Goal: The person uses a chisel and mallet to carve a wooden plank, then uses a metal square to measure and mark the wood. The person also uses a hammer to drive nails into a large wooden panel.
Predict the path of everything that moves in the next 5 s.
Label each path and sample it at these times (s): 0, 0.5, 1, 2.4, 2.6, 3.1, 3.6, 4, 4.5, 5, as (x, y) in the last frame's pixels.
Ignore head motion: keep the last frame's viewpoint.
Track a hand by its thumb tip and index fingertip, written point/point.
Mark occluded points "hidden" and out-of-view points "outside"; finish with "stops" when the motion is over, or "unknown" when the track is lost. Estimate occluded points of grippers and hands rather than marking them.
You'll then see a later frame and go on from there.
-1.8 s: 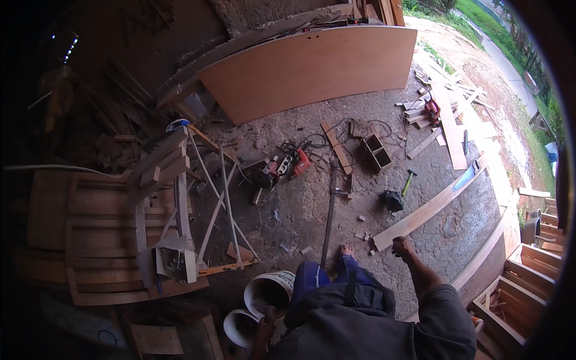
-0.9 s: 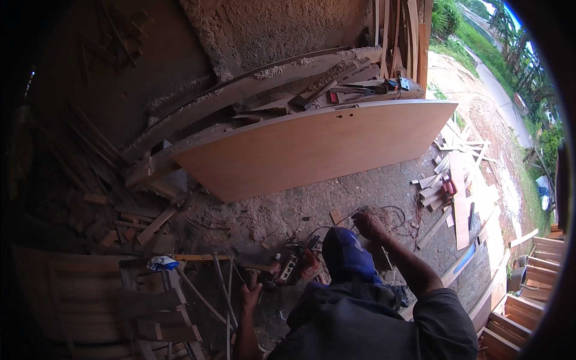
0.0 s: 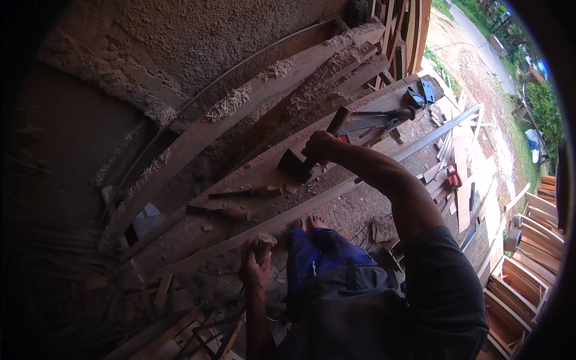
large chisel with mushroomed wooden handle: (263, 247) (285, 236) (349, 219) (421, 197) (423, 197) (422, 200) (424, 195) (421, 195) (416, 211) (423, 192)
hatchet with dark wooden handle: (309, 152) (417, 209) (421, 259) (432, 251) (462, 231) (459, 218) (488, 213) (468, 227) (454, 220) (445, 235)
left hand: (270, 254)/(254, 240) (282, 245)/(276, 235) (352, 231)/(347, 217) (424, 206)/(424, 201) (424, 204)/(424, 200) (425, 212)/(424, 207) (425, 205)/(423, 204) (422, 206)/(422, 205) (421, 219)/(417, 216) (428, 204)/(425, 202)
right hand: (319, 160)/(312, 155) (412, 206)/(402, 209) (422, 255)/(417, 254) (421, 251)/(425, 247) (446, 232)/(453, 224) (442, 221)/(450, 207) (465, 201)/(469, 200) (449, 229)/(456, 219) (438, 228)/(444, 219) (431, 236)/(434, 232)

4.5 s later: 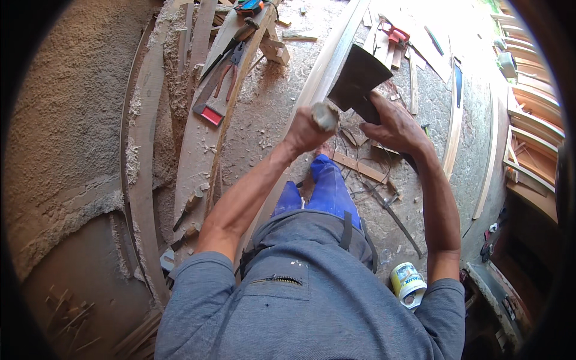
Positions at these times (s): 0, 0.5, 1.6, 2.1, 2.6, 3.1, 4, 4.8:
large chisel with mushroomed wooden handle: (323, 118) (318, 89) (324, 91) (323, 100) (314, 134) (318, 96) (308, 106) (323, 75)
hatchet with dark wooden handle: (369, 103) (379, 127) (391, 63) (357, 99) (370, 112) (367, 139) (380, 101) (373, 123)
left hand: (338, 123)/(330, 124) (335, 98)/(331, 98) (335, 101)/(333, 100) (333, 105)/(329, 105) (329, 139)/(322, 139) (336, 105)/(330, 103) (325, 115)/(318, 112) (334, 90)/(331, 92)
right hand: (365, 121)/(370, 103) (359, 139)/(368, 126) (375, 72)/(383, 65) (361, 119)/(355, 97) (362, 133)/(368, 115) (352, 151)/(359, 141) (358, 115)/(373, 93) (352, 138)/(365, 120)

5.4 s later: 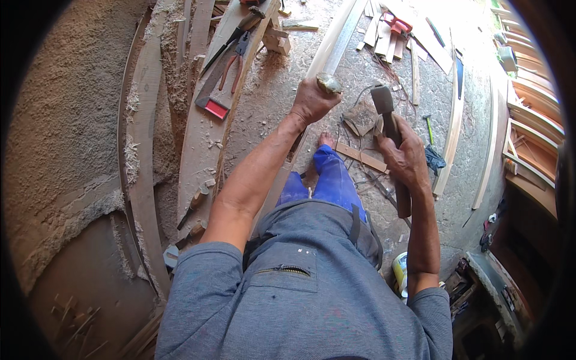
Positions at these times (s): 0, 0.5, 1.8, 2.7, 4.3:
large chisel with mushroomed wooden handle: (327, 85) (322, 127) (321, 89) (318, 85) (316, 91)
hatchet with dark wooden handle: (391, 128) (379, 118) (463, 88) (382, 146) (378, 153)
left hand: (342, 97)/(337, 96) (338, 127)/(329, 125) (337, 101)/(332, 95) (337, 92)/(330, 90) (338, 100)/(329, 97)
right hand: (383, 136)/(389, 114) (373, 129)/(377, 111) (430, 97)/(443, 92) (367, 156)/(377, 145) (361, 163)/(372, 156)

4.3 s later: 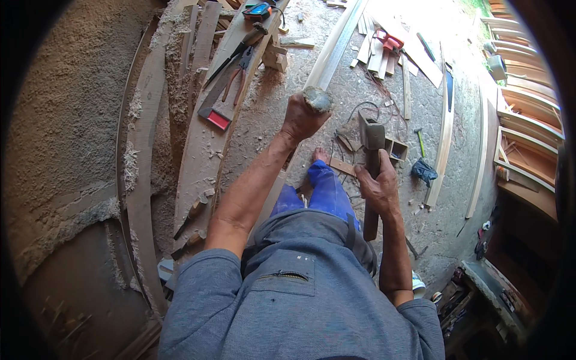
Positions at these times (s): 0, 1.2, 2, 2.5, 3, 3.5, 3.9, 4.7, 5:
large chisel with mushroomed wooden handle: (316, 101) (323, 129) (326, 126) (326, 88) (324, 94) (320, 128) (337, 79) (311, 99) (313, 134)
hatchet with dark wooden handle: (373, 157) (380, 153) (382, 183) (387, 183) (366, 169) (355, 131) (378, 166) (433, 138) (352, 134)
left hand: (336, 109)/(328, 106) (335, 113)/(333, 112) (342, 110)/(340, 111) (346, 96)/(338, 97) (341, 101)/(335, 98) (336, 129)/(328, 130) (351, 79)/(343, 79) (330, 106)/(324, 103) (330, 135)/(322, 135)
right hand: (358, 167)/(367, 161) (364, 160)/(373, 148) (366, 191)/(375, 180) (372, 191)/(380, 179) (356, 180)/(370, 155) (355, 146)/(362, 130) (363, 169)/(375, 152) (383, 141)/(412, 119) (352, 154)/(360, 140)

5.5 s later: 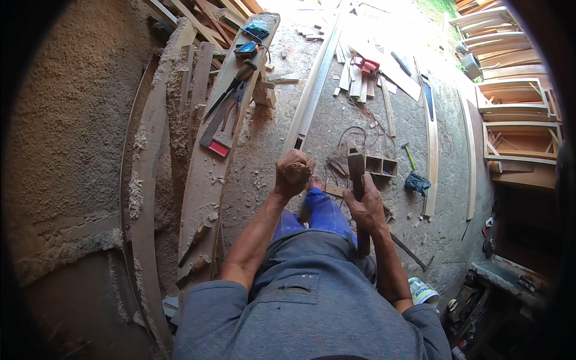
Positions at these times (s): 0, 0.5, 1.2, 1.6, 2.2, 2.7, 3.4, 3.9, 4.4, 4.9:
large chisel with mushroomed wooden handle: (296, 172) (307, 116) (301, 124) (305, 89) (300, 118) (300, 164) (304, 107) (300, 113) (299, 120) (300, 122)
hatchet with dark wooden handle: (358, 182) (362, 189) (329, 120) (354, 162) (346, 176) (336, 151) (360, 184) (345, 184) (365, 123) (348, 163)
left hand: (316, 154)/(307, 158) (322, 121)/(318, 119) (320, 126)/(319, 121) (320, 99)/(317, 98) (318, 124)/(311, 123) (315, 155)/(308, 155) (314, 119)/(308, 100) (319, 121)/(313, 117) (316, 129)/(314, 123) (324, 120)/(314, 125)
right hand: (346, 190)/(354, 179) (350, 196)/(357, 187) (342, 143)/(347, 131) (346, 173)/(355, 157) (338, 183)/(344, 166) (338, 167)/(343, 152) (347, 193)/(355, 180) (333, 195)/(340, 178) (344, 144)/(361, 119) (341, 174)/(350, 160)

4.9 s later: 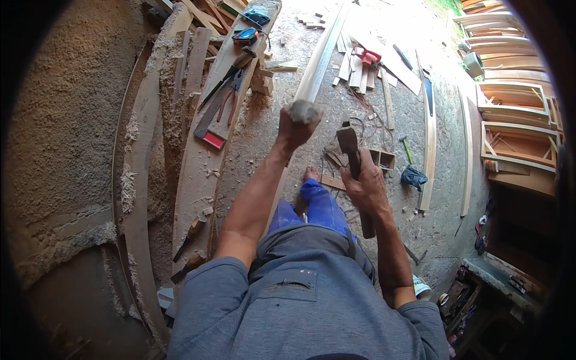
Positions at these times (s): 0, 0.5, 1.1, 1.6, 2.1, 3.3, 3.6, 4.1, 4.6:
large chisel with mushroomed wooden handle: (303, 113) (304, 111) (298, 119) (301, 78) (288, 108) (307, 84) (293, 94) (199, 174) (202, 190)
hatchet with dark wooden handle: (353, 160) (355, 181) (433, 162) (344, 169) (359, 184) (350, 161) (369, 188) (359, 186) (346, 182)
left hand: (329, 113)/(317, 118) (328, 116)/(316, 115) (319, 121)/(310, 119) (321, 89)/(313, 91) (316, 108)/(303, 111) (321, 99)/(316, 101) (314, 94)/(305, 98) (214, 161)/(212, 144) (214, 185)/(212, 166)
right hand: (345, 171)/(354, 157) (344, 192)/(352, 176) (363, 145)/(383, 128) (339, 177)/(347, 164) (347, 193)/(356, 177) (344, 171)/(353, 159) (356, 195)/(364, 181) (348, 196)/(353, 183) (339, 194)/(343, 180)

